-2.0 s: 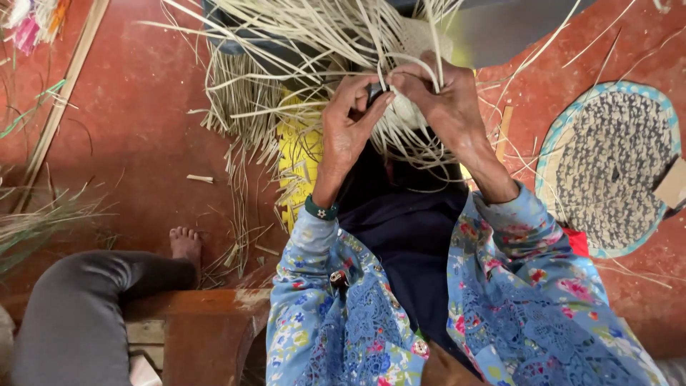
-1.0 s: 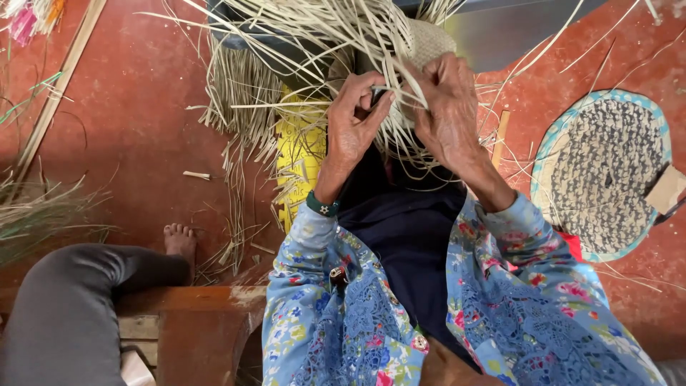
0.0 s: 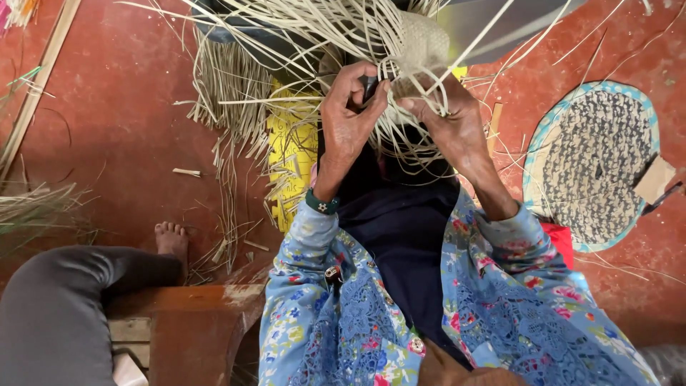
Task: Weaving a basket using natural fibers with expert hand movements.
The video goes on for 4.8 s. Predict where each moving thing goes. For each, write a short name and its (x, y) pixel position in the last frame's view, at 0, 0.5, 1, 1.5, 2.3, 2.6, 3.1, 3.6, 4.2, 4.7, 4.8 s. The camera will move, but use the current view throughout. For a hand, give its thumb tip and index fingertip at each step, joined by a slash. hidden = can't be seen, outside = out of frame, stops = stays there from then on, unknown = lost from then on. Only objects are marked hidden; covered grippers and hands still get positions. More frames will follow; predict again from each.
left hand: (385, 85)/(376, 75) (388, 83)/(373, 68) (393, 84)/(369, 72) (385, 82)/(369, 78) (391, 84)/(372, 73) (389, 84)/(371, 71) (391, 87)/(371, 71) (393, 85)/(372, 57) (394, 85)/(380, 69) (394, 79)/(382, 61) (393, 78)/(381, 60)
right hand: (403, 99)/(402, 91) (420, 98)/(422, 103) (423, 101)/(428, 77) (416, 101)/(417, 95) (401, 92)/(400, 91) (396, 95)/(406, 96) (397, 61)/(395, 60) (400, 51)/(401, 51) (409, 73)/(421, 78) (436, 92)/(452, 98) (430, 87)/(454, 95)

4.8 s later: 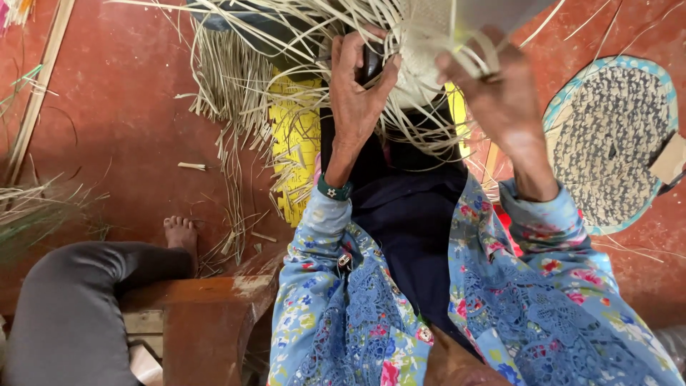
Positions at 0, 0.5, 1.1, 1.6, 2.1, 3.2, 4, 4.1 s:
left hand: (395, 61)/(382, 43) (396, 60)/(362, 57) (398, 59)/(364, 55) (397, 61)/(364, 56) (397, 60)/(364, 50) (398, 63)/(367, 61) (407, 63)/(375, 48) (404, 60)/(373, 51)
right hand: (434, 69)/(459, 77) (419, 78)/(411, 66) (423, 88)/(420, 103) (404, 62)/(401, 56) (420, 32)/(416, 12) (407, 47)/(405, 34) (414, 77)/(415, 51) (424, 80)/(426, 49)

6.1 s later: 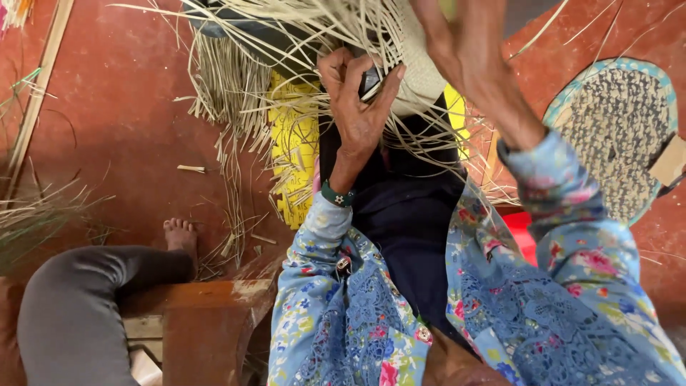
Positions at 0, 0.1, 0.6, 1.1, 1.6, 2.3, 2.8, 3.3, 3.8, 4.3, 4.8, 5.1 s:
partly woven straw basket: (405, 56) (405, 56) (408, 53) (408, 57) (406, 60) (406, 60) (407, 61) (402, 63) (399, 62) (399, 64) stops
left hand: (400, 69)/(377, 62) (401, 69)/(379, 64) (401, 79)/(396, 69) (393, 65)/(367, 50) (393, 73)/(384, 53) (390, 63)/(383, 52) (363, 63)/(379, 54) (328, 47)/(322, 32) (353, 96)/(329, 84) (275, 111)/(277, 99) (360, 104)/(349, 89) (360, 91)/(359, 94)

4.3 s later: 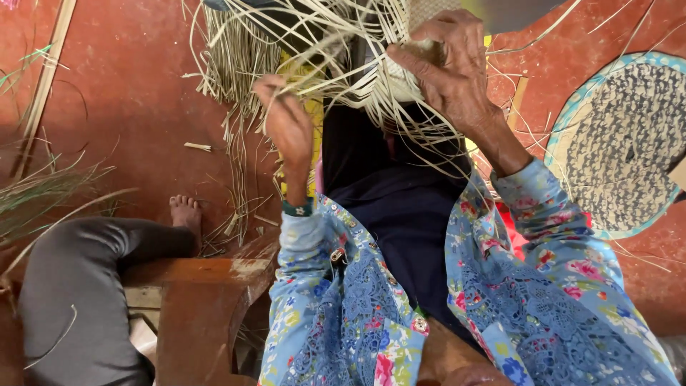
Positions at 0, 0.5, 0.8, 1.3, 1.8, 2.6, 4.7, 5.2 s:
left hand: (280, 92)/(282, 79) (365, 88)/(355, 71) (365, 74)/(365, 77) (382, 94)/(383, 89) (377, 89)/(377, 87) (377, 90)/(376, 84) (368, 73)/(359, 73) (365, 72)/(353, 66)
right hand: (410, 49)/(391, 46) (402, 51)/(385, 48) (410, 58)/(408, 37) (423, 34)/(396, 26) (386, 26)/(382, 31) (399, 42)/(386, 36) unknown

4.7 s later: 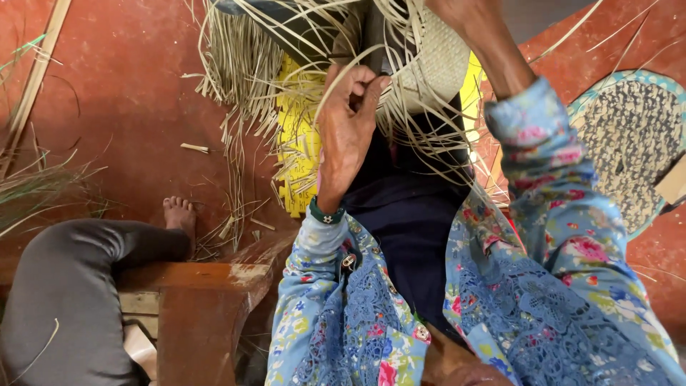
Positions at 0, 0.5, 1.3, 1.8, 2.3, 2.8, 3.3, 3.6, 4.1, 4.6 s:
left hand: (385, 84)/(376, 84) (383, 83)/(370, 77) (388, 77)/(372, 88) (386, 80)/(372, 88) (387, 74)/(368, 87) (387, 73)/(381, 50) (384, 76)/(375, 62) (385, 79)/(382, 50) (384, 82)/(377, 70) (392, 75)/(376, 72)

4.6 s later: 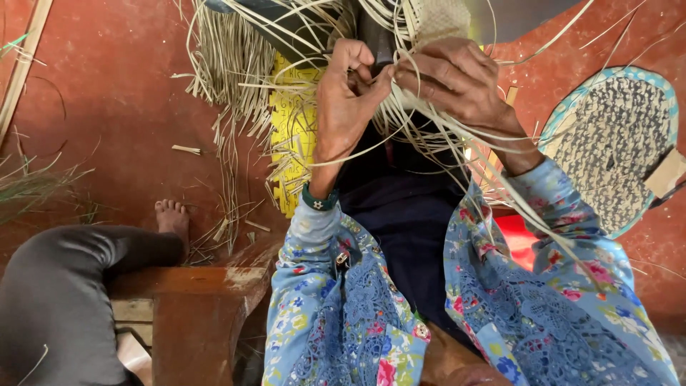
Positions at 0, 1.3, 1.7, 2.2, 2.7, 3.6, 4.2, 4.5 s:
partly woven straw basket: (424, 54) (430, 47) (427, 47) (428, 41) (433, 42) (436, 42) (431, 39) (436, 39)
left hand: (389, 71)/(373, 68) (397, 66)/(395, 44) (395, 62)/(393, 53) (398, 63)/(385, 35) (405, 61)/(401, 42) (405, 56)/(399, 24) (409, 52)/(402, 33) (407, 44)/(382, 40)
right hand: (402, 74)/(398, 68) (410, 37)/(419, 31) (421, 52)/(425, 53) (406, 35)/(407, 28) (420, 36)/(415, 26) (443, 7)/(433, 9) (417, 44)/(424, 33) (438, 69)/(439, 55)

